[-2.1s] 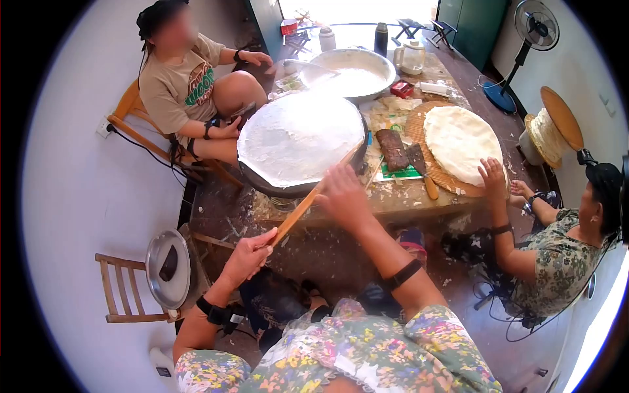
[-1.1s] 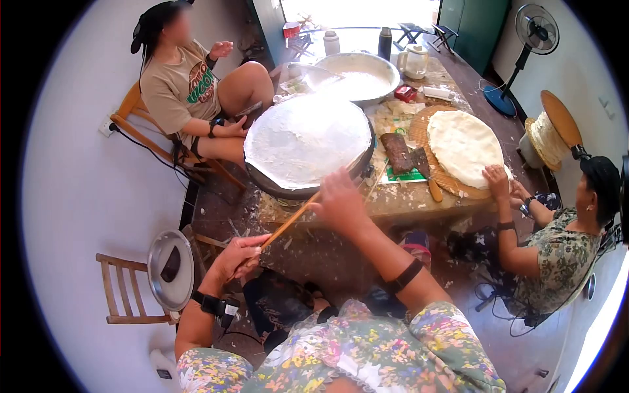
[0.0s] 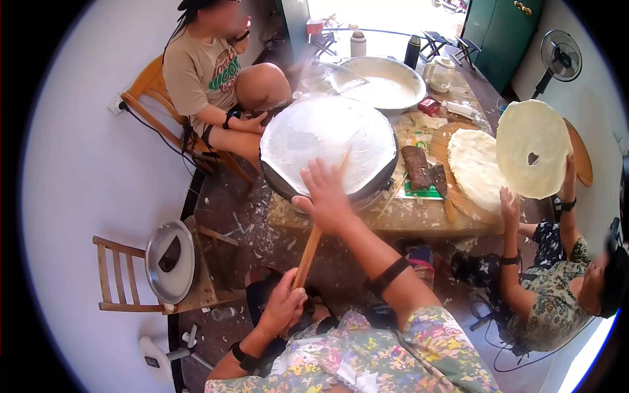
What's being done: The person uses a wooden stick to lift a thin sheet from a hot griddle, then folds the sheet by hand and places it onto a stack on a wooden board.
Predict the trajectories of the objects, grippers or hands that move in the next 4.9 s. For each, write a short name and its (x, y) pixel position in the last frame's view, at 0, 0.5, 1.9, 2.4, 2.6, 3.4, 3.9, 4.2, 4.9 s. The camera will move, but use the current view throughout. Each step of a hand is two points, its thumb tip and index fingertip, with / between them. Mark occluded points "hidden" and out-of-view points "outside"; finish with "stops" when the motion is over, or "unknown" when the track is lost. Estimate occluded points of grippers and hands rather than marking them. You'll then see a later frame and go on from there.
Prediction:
long wooden stick: (316, 234) (264, 222) (266, 242) (279, 250) (260, 232) (318, 251) (326, 250) (329, 254) (301, 225)
left hand: (302, 292)/(302, 271) (263, 269)/(262, 251) (264, 302)/(264, 280) (273, 314)/(263, 289) (263, 289)/(250, 263) (283, 304)/(293, 281) (300, 331)/(297, 306) (304, 331)/(296, 301) (282, 279)/(279, 253)
right hand: (293, 200)/(306, 168) (237, 195)/(243, 169) (239, 224)/(239, 192) (265, 238)/(264, 200) (244, 215)/(246, 184) (312, 233)/(327, 192) (306, 258)/(319, 215) (306, 268)/(315, 224) (293, 221)/(299, 183)

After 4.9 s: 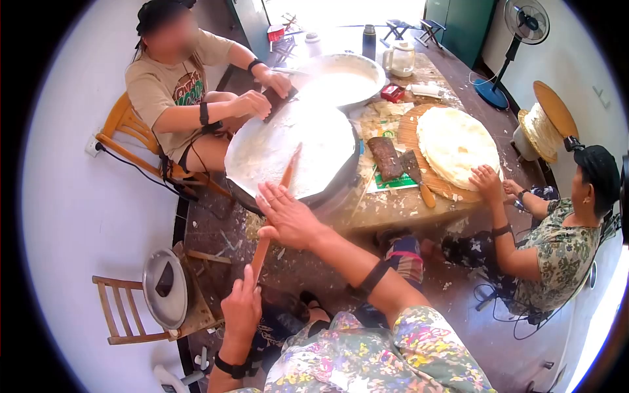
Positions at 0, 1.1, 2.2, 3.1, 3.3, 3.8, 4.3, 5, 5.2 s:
long wooden stick: (267, 236) (319, 190) (295, 174) (309, 231) (311, 223) (305, 233) (305, 241) (306, 224) (307, 220)
left hand: (258, 290)/(250, 266) (292, 249)/(291, 227) (255, 217)/(260, 198) (282, 304)/(276, 281) (283, 297)/(276, 274) (282, 299)/(275, 279) (284, 307)/(278, 286) (284, 296)/(278, 273) (283, 292)/(278, 269)
right hand: (259, 233)/(261, 195) (321, 182)/(333, 147) (305, 161)/(323, 138) (313, 220)/(327, 184) (314, 214)/(328, 179) (308, 221)/(319, 187) (306, 234)/(317, 199) (307, 226)/(317, 192) (309, 221)/(320, 187)

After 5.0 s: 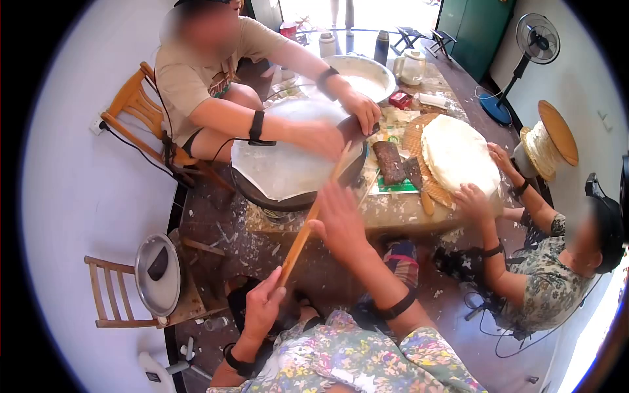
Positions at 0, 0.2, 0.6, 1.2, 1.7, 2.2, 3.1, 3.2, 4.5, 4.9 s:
long wooden stick: (310, 221) (311, 217) (311, 219) (291, 162) (313, 177) (322, 209) (305, 241) (304, 238) (302, 222) (297, 223)
left hand: (282, 290)/(278, 267) (282, 286)/(278, 263) (281, 279)/(279, 258) (263, 208)/(263, 193) (277, 218)/(283, 199) (289, 253)/(293, 230) (279, 304)/(276, 283) (277, 301)/(274, 280) (268, 279)/(274, 260) (267, 284)/(272, 265)
right hand: (310, 223)/(323, 190) (312, 218)/(326, 186) (313, 214)/(328, 182) (295, 154)/(307, 134) (320, 168)/(334, 148) (333, 196)/(352, 170) (301, 248)/(317, 210) (299, 245)/(315, 208) (298, 222)/(313, 195) (285, 244)/(297, 206)

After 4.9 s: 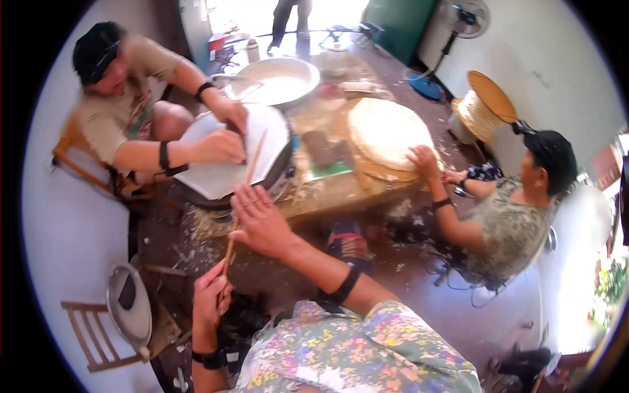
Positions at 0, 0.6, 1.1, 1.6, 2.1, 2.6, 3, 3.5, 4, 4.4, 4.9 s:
long wooden stick: (239, 214) (224, 193) (251, 215) (214, 226) (220, 243) (226, 221) (189, 238) (225, 246) (233, 256) (211, 275) (218, 272)
left hand: (224, 278)/(225, 260) (217, 245)/(210, 230) (254, 265)/(248, 247) (222, 261)/(217, 246) (232, 319)/(215, 297) (234, 275)/(228, 254) (205, 279)/(198, 261) (220, 316)/(214, 288) (243, 316)/(236, 291) (227, 333)/(222, 312) (236, 347)/(217, 324)
right hand: (232, 235)/(236, 197) (222, 206)/(227, 174) (224, 191)/(229, 167) (181, 213)/(181, 185) (192, 252)/(194, 242) (193, 184)/(210, 197) (150, 207)/(169, 213) (196, 226)/(213, 234) (194, 230)/(215, 236) (170, 258)/(190, 261) (185, 281)/(199, 277)

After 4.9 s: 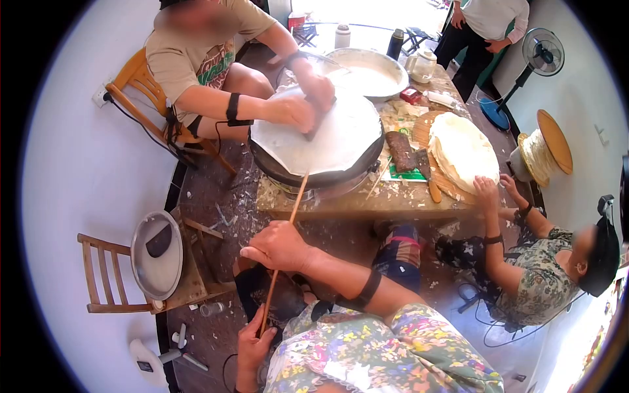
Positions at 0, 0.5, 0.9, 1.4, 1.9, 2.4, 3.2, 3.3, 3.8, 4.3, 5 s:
long wooden stick: (281, 252) (293, 168) (320, 154) (318, 205) (330, 201) (329, 187) (321, 161) (321, 176) (300, 198) (314, 222) (146, 277)
left hand: (274, 330)/(261, 303) (275, 219)/(278, 189) (290, 193)/(302, 167) (281, 264)/(292, 236) (333, 250)/(328, 224) (336, 215)/(335, 201) (296, 209)/(306, 181) (289, 224)/(302, 196) (269, 263)/(276, 235) (276, 279)/(283, 253) (182, 301)/(165, 297)
right hand: (245, 255)/(259, 253) (290, 169)/(305, 137) (320, 147)/(337, 126) (315, 213)/(336, 180) (326, 186)/(340, 155) (329, 149)/(341, 127) (325, 146)/(346, 125) (326, 160)/(349, 137) (299, 190)/(321, 158) (316, 216)/(332, 180) (343, 289)/(346, 263)

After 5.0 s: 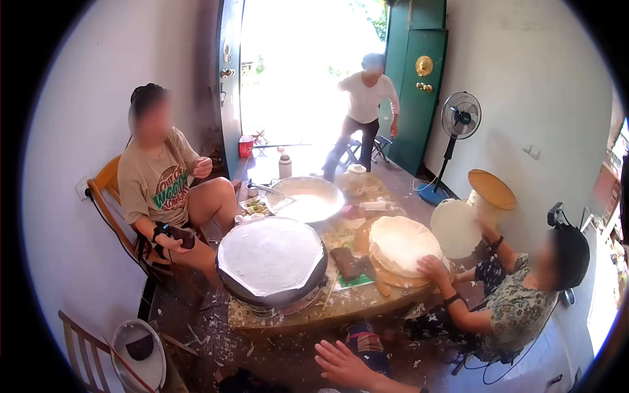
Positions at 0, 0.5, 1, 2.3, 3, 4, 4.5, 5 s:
thin white round sheet: (270, 255) (270, 255) (270, 255) (270, 255) (270, 245) (278, 278) (279, 283) (272, 276)

